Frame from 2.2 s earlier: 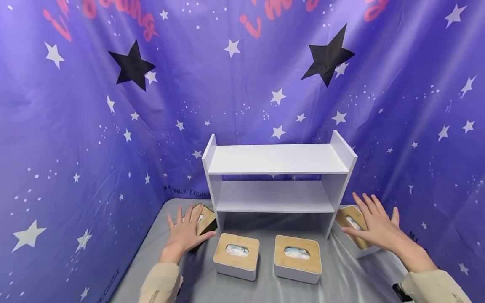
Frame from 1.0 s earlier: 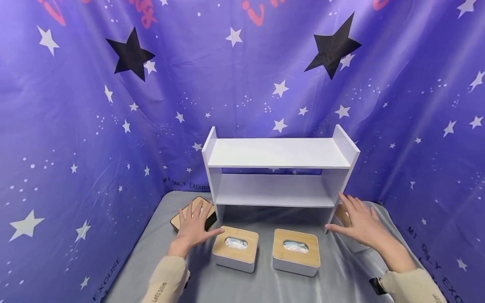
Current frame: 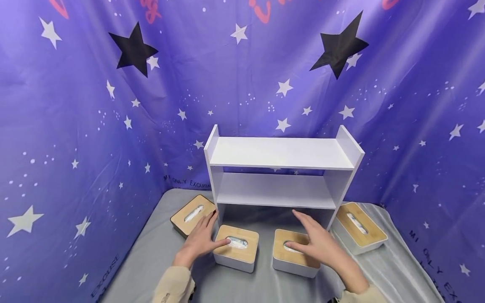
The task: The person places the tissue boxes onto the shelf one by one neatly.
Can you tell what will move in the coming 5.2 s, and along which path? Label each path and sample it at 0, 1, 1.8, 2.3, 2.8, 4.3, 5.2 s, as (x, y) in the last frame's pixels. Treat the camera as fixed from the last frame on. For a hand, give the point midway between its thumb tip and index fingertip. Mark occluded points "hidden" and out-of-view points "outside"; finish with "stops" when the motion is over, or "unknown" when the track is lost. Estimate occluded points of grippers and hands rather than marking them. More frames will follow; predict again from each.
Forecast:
small white tissue box with wooden lid: (236, 247) (236, 247) (236, 247) (236, 244) (236, 244) (244, 226) (250, 200)
left hand: (226, 228) (230, 234) (227, 240) (225, 242) (225, 244) (232, 226) (238, 200)
right hand: (293, 229) (266, 242) (257, 246) (257, 250) (257, 251) (270, 232) (276, 205)

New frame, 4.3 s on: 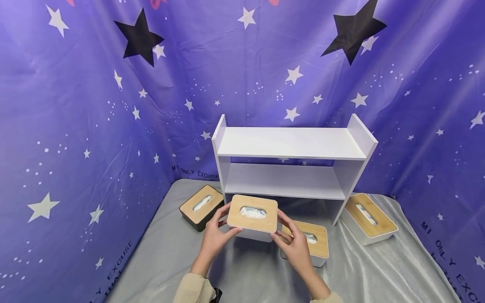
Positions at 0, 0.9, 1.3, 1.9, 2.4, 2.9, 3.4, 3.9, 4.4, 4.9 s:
small white tissue box with wooden lid: (252, 216) (258, 191) (257, 182) (256, 180) (254, 178) (251, 174) stops
left hand: (241, 216) (246, 191) (245, 182) (242, 179) (237, 182) (233, 182) (232, 183) (239, 195) (252, 206) (268, 215)
right hand: (278, 223) (285, 197) (283, 186) (281, 182) (280, 185) (275, 184) (272, 186) (275, 191) (283, 198) (295, 206)

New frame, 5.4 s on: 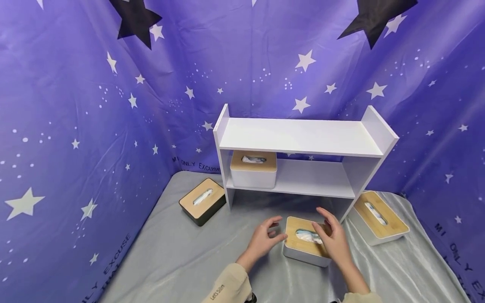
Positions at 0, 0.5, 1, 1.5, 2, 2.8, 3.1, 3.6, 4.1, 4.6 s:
small white tissue box with wooden lid: (308, 240) (308, 240) (309, 240) (309, 240) (310, 242) (316, 234) (318, 230) (320, 220) (322, 204) (320, 192)
left hand: (288, 227) (295, 235) (294, 236) (294, 237) (295, 237) (299, 232) (300, 227) (301, 219) (301, 204) (300, 191)
right hand: (319, 216) (338, 232) (338, 245) (334, 251) (335, 251) (343, 246) (346, 243) (350, 233) (353, 216) (350, 201)

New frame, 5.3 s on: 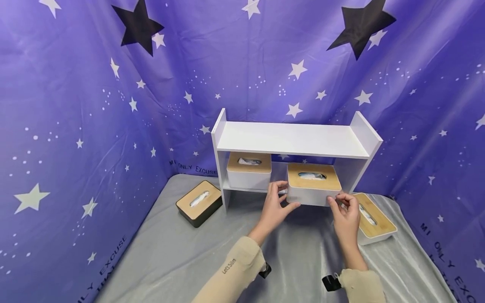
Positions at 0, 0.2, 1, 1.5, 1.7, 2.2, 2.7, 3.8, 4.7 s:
left hand: (297, 193) (298, 192) (298, 191) (295, 199) (289, 205) (260, 213) (210, 208) (186, 213) (182, 213)
right hand: (340, 200) (338, 198) (332, 195) (326, 202) (318, 208) (297, 214) (281, 222) (272, 228) (264, 231)

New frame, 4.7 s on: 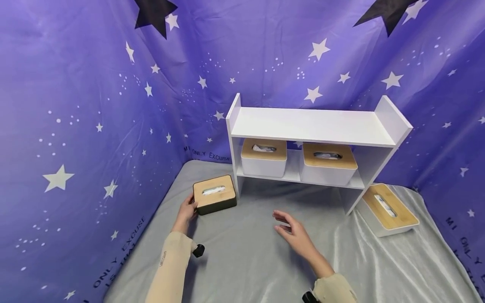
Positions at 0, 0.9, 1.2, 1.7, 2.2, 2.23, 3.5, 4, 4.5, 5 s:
black tissue box with wooden lid: (214, 194) (216, 203) (217, 208) (221, 216) (230, 217) (231, 217) (277, 166) (286, 130) (283, 113) (276, 114)
left hand: (197, 198) (199, 206) (198, 212) (204, 220) (213, 226) (214, 225) (245, 175) (254, 134) (254, 114) (250, 113)
right hand: (278, 220) (245, 216) (242, 218) (244, 220) (253, 220) (254, 219) (315, 181) (324, 140) (317, 118) (310, 115)

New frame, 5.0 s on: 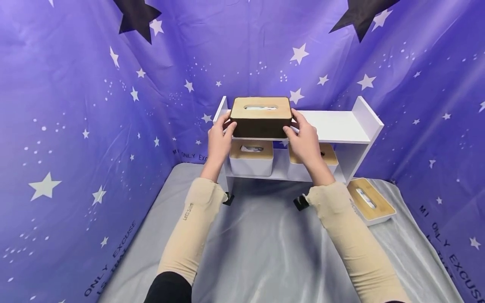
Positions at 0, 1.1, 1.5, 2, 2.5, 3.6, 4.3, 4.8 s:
long white tissue box with wooden lid: (368, 201) (368, 201) (368, 201) (368, 201) (372, 200) (374, 222) (352, 240) (340, 247)
left hand: (236, 115) (250, 139) (277, 164) (285, 182) (279, 188) (292, 210) (318, 234) (316, 248)
right hand: (292, 116) (345, 149) (392, 180) (400, 209) (388, 212) (397, 238) (380, 257) (366, 263)

